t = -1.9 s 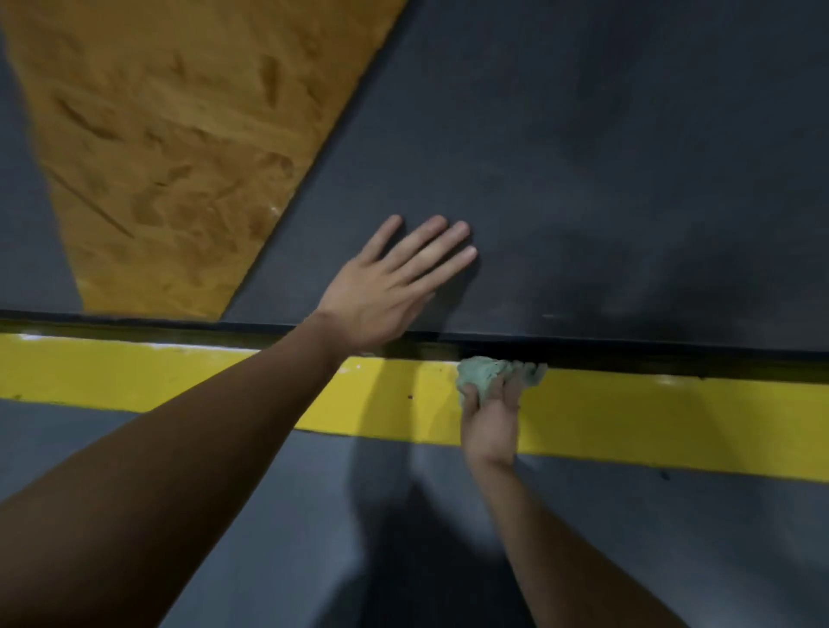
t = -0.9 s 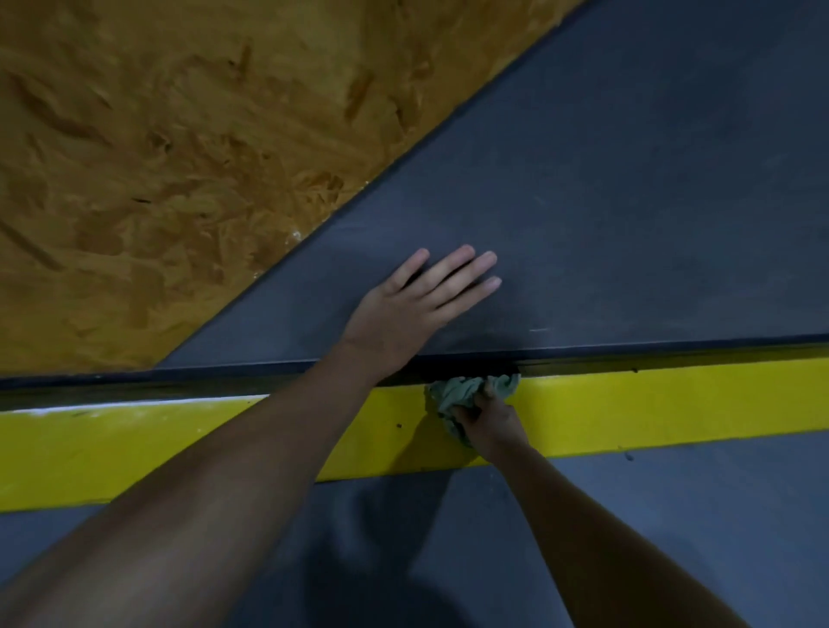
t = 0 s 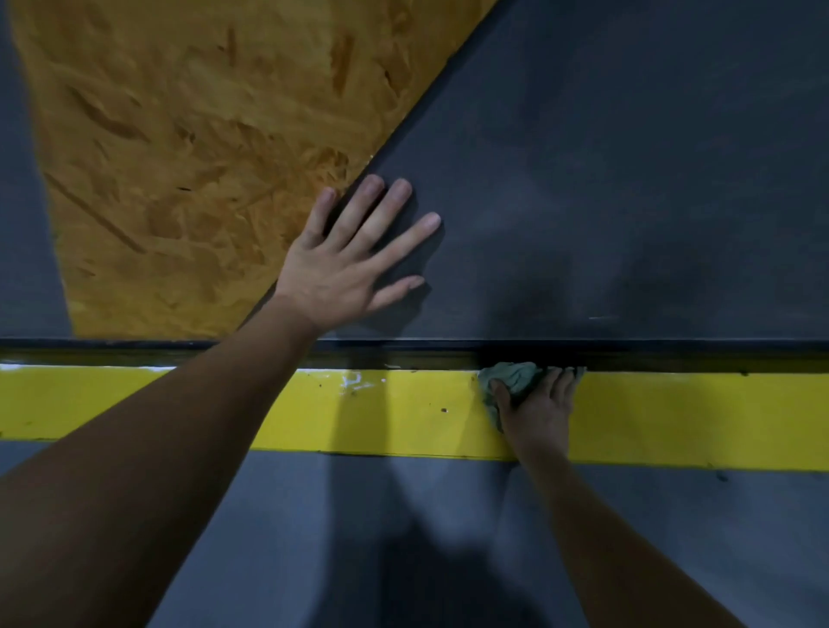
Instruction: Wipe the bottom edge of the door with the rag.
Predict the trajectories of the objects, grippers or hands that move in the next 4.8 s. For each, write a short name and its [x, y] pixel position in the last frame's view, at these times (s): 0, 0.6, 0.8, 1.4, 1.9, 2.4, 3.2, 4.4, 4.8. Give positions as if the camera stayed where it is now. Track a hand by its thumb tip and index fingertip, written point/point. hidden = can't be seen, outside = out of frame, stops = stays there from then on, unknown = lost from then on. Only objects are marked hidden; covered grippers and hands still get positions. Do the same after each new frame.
light green rag: [516, 379] [422, 376] [425, 382] [450, 380] [334, 385] [419, 388] [474, 391] [375, 387] [348, 385]
left hand: [415, 262]/[421, 198] [415, 260]/[421, 204] [414, 259]/[421, 200] [412, 261]/[418, 204] [412, 261]/[418, 209] [407, 254]/[417, 200] [365, 279]/[402, 184] [136, 209]/[109, 147] [134, 215]/[113, 158]
right hand: [499, 382]/[564, 372] [388, 412]/[433, 400] [411, 389]/[456, 369] [452, 403]/[482, 380] [343, 396]/[368, 371] [436, 390]/[439, 378] [422, 395]/[474, 390] [355, 399]/[385, 370] [332, 395]/[359, 373]

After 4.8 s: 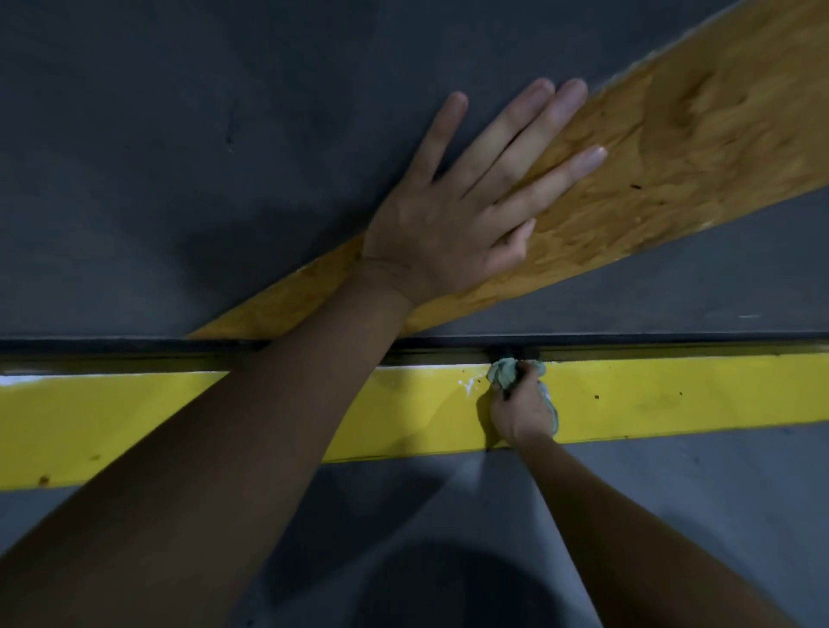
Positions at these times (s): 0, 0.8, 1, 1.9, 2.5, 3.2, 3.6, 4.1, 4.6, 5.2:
light green rag: [516, 379] [503, 383] [501, 379] [457, 370] [315, 380] [272, 424] [199, 532] [269, 427] [288, 389] [325, 378]
left hand: [514, 203]/[580, 142] [503, 217]/[575, 137] [495, 218]/[567, 142] [168, 178]/[181, 84] [190, 194]/[198, 101] [138, 268]/[172, 137] unknown
right hand: [503, 391]/[521, 367] [494, 411]/[516, 363] [498, 407]/[517, 363] [446, 391]/[459, 380] [306, 400]/[342, 363] [276, 438]/[346, 381] [195, 557]/[324, 445] [254, 486]/[302, 447] [264, 406]/[323, 368] [321, 394]/[356, 375]

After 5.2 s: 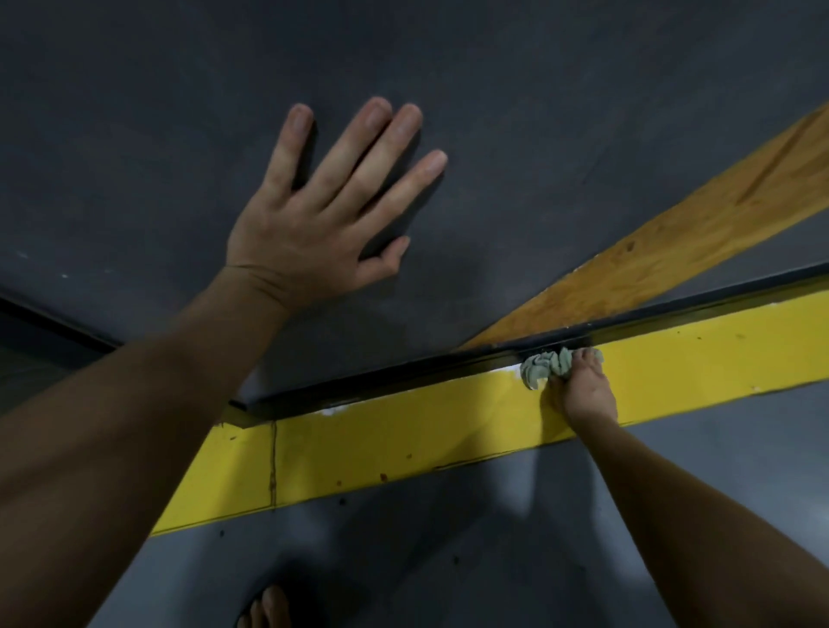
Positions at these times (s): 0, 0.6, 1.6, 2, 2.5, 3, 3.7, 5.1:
light green rag: [552, 365] [462, 385] [443, 408] [437, 398] [436, 389] [367, 408] [322, 437] [326, 415]
left hand: [398, 222]/[421, 134] [398, 217]/[415, 128] [317, 318]/[298, 253] [285, 326]/[231, 262] [282, 338]/[185, 275] [287, 343]/[187, 280] [281, 341]/[205, 288] [341, 455]/[357, 445]
right hand: [557, 378]/[578, 357] [469, 401]/[480, 377] [452, 438]/[474, 395] [433, 418]/[457, 395] [432, 400]/[460, 380] [371, 425]/[393, 396] [322, 472]/[339, 431] [327, 320]/[264, 309]

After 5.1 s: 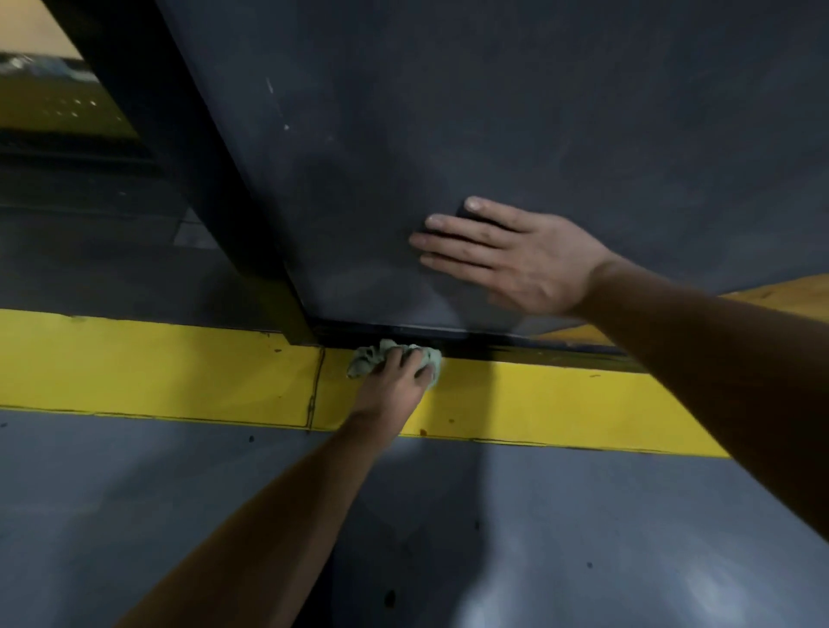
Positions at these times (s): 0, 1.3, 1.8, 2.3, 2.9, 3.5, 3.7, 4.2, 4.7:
light green rag: [389, 357] [315, 359] [281, 355] [278, 365] [245, 389] [369, 383] [368, 375] [304, 436] [271, 450]
left hand: [397, 400]/[409, 395] [309, 395]/[321, 365] [284, 377]/[272, 361] [285, 390]/[274, 368] [260, 412]/[238, 391] [380, 431]/[366, 398] [369, 409]/[373, 376] [283, 395]/[266, 380] [237, 407]/[224, 416]
right hand: [480, 268]/[426, 236] [472, 274]/[425, 236] [472, 277]/[424, 238] [450, 310]/[414, 249] [421, 333]/[417, 258] [409, 336]/[408, 262] [418, 335]/[410, 262] [424, 330]/[411, 262] [415, 342]/[415, 273]

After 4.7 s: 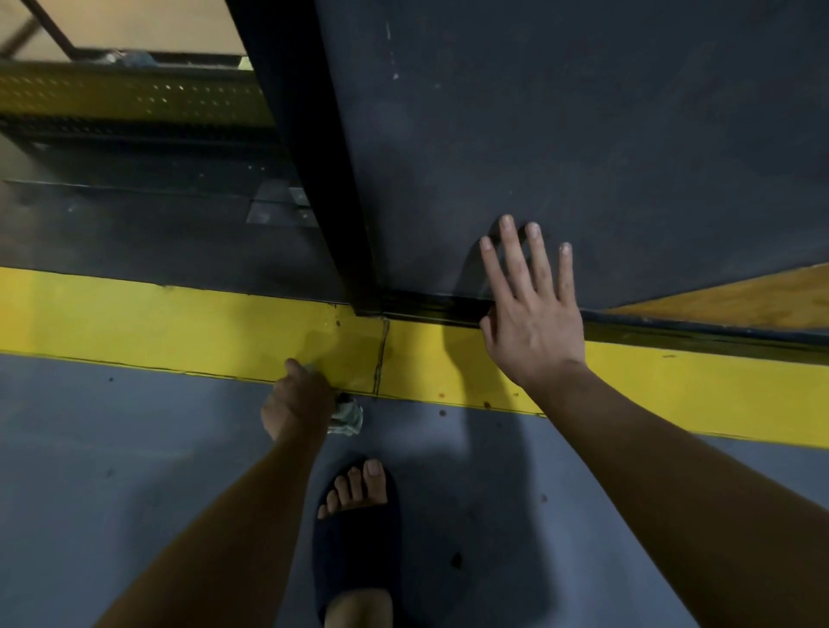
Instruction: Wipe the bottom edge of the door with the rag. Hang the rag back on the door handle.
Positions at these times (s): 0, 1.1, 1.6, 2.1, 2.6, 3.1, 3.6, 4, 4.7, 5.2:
light green rag: [341, 413] [360, 361] [325, 393] [352, 347] [338, 402] [347, 375] [319, 422] [320, 437] [645, 431] hidden
left hand: [311, 371]/[299, 379] [350, 337]/[336, 323] [309, 362]/[290, 357] [357, 330]/[337, 317] [330, 386]/[311, 387] [351, 370]/[340, 362] [335, 424]/[314, 405] [316, 391]/[299, 383] [705, 235]/[622, 290] unknown
right hand: [491, 307]/[497, 235] [497, 308]/[490, 239] [489, 309]/[490, 240] [489, 314]/[487, 244] [483, 320]/[492, 251] [500, 371]/[522, 301] [506, 369]/[527, 299] [503, 385]/[526, 318] outside unknown

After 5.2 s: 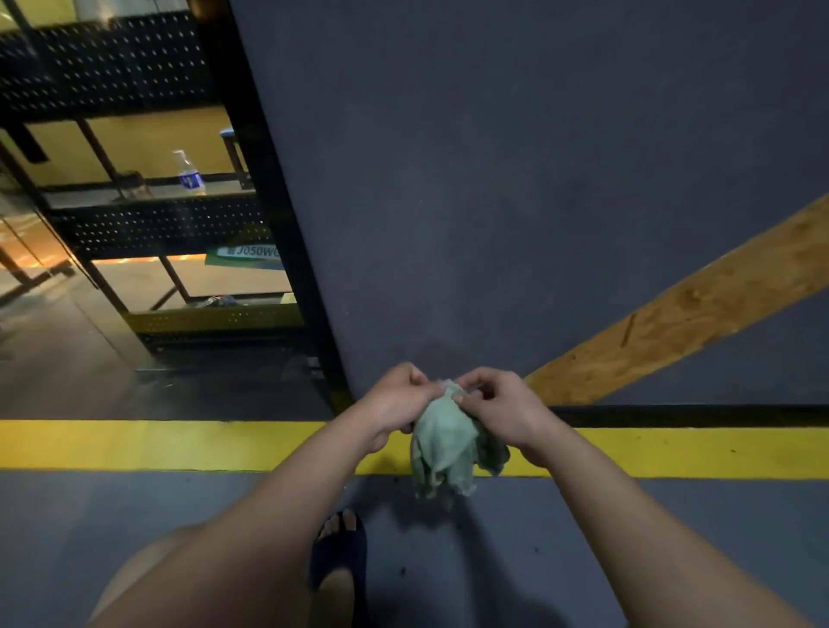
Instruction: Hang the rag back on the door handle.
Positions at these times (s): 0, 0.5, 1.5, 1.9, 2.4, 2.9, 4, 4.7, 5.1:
light green rag: [448, 440] [425, 464] [407, 457] [397, 460] [406, 435] [425, 441] [388, 387] outside outside
left hand: [446, 384]/[431, 388] [430, 431]/[415, 424] [416, 463]/[406, 441] [384, 445]/[383, 445] [396, 432]/[380, 415] [407, 404]/[403, 405] [388, 394]/[375, 382] outside outside
right hand: [453, 394]/[451, 392] [432, 402]/[434, 401] [426, 427]/[430, 423] [407, 464]/[422, 458] [472, 417]/[446, 395] [438, 428]/[422, 415] [388, 405]/[385, 385] outside outside

